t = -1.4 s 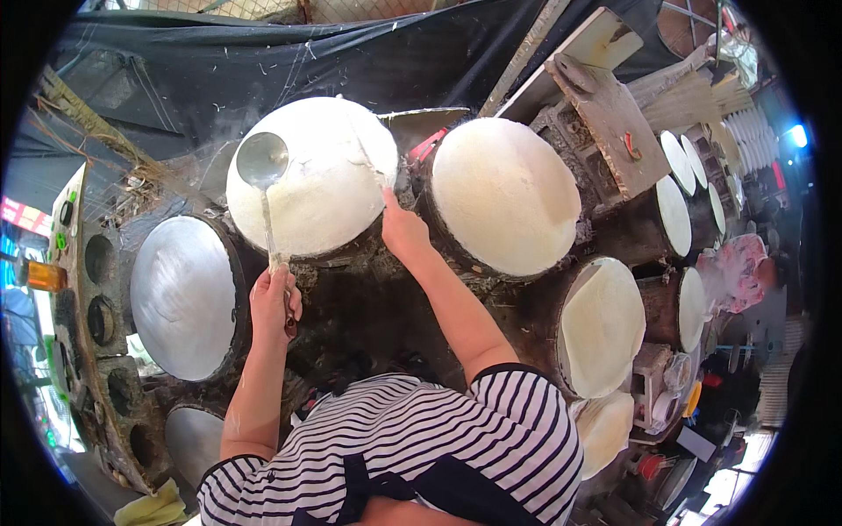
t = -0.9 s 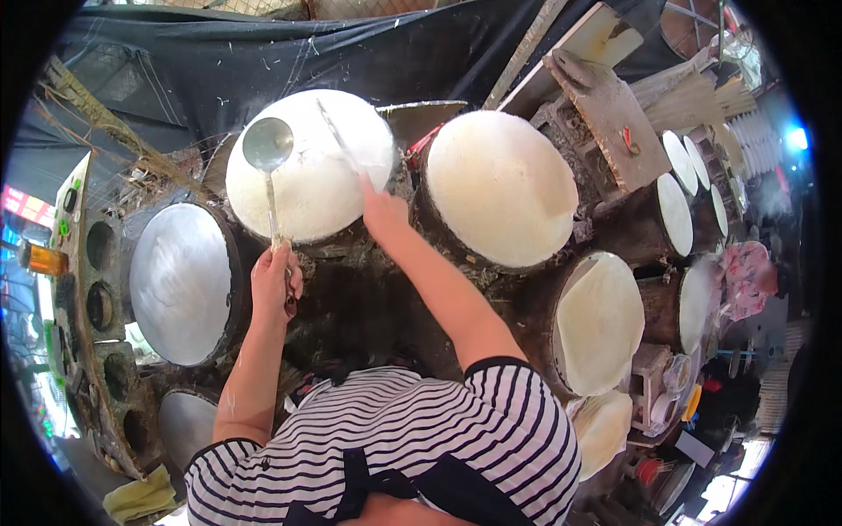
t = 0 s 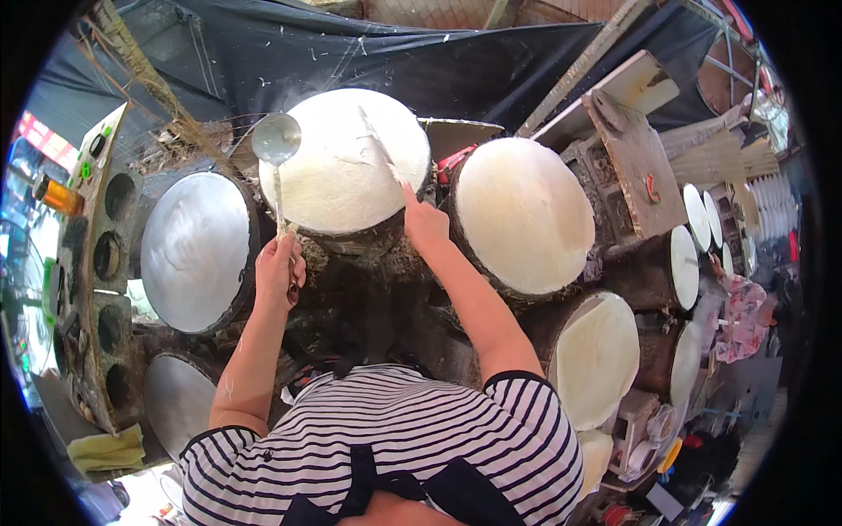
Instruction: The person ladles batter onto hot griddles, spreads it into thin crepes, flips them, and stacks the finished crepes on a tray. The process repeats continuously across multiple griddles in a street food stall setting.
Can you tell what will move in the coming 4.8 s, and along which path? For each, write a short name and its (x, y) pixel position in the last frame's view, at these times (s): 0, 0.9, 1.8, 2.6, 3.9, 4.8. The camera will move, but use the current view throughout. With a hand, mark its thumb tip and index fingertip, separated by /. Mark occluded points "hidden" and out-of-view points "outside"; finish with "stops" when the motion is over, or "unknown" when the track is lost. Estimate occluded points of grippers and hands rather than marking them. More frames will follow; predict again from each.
metal ladle: (278, 172) (289, 153) (251, 150) (217, 254) outside hidden
long metal spatula with wooden handle: (383, 150) (358, 226) (386, 145) (349, 174) outside outside
left hand: (290, 232)/(293, 245) (291, 216)/(283, 205) (237, 189)/(249, 199) (229, 316)/(241, 321) outside outside
right hand: (410, 213)/(401, 185) (346, 276)/(359, 254) (413, 192)/(406, 173) (396, 216)/(389, 196) outside/(295, 524) (583, 377)/(581, 374)

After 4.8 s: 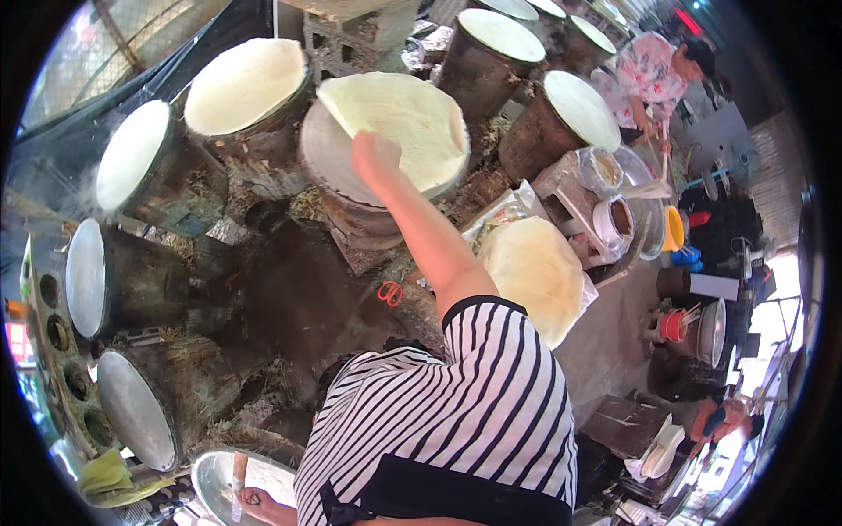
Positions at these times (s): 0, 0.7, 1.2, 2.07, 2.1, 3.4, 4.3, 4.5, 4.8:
metal ladle: hidden hidden hidden (285, 497) (286, 496) outside (63, 355) (53, 274) (71, 250)
long metal spatula with wooden handle: (238, 488) (228, 455) (264, 493) (248, 466) (250, 467) outside (90, 250) (100, 223) (105, 228)
thin pale yellow crepe: (400, 126) (528, 281) (525, 275) hidden hidden hidden hidden hidden hidden
left hand: (238, 486)/(242, 485) (219, 450)/(221, 447) (240, 474)/(242, 469) (290, 481)/(293, 476) (289, 479)/(293, 476) outside (82, 380)/(85, 374) (65, 291)/(68, 296) (90, 256)/(95, 262)
right hand: (361, 146)/(363, 147) (548, 330)/(546, 325) (508, 333)/(506, 352) (238, 447)/(237, 441) (235, 448)/(235, 442) (129, 506)/(135, 517) (109, 257)/(108, 260) (115, 227)/(116, 231) (120, 232)/(122, 234)

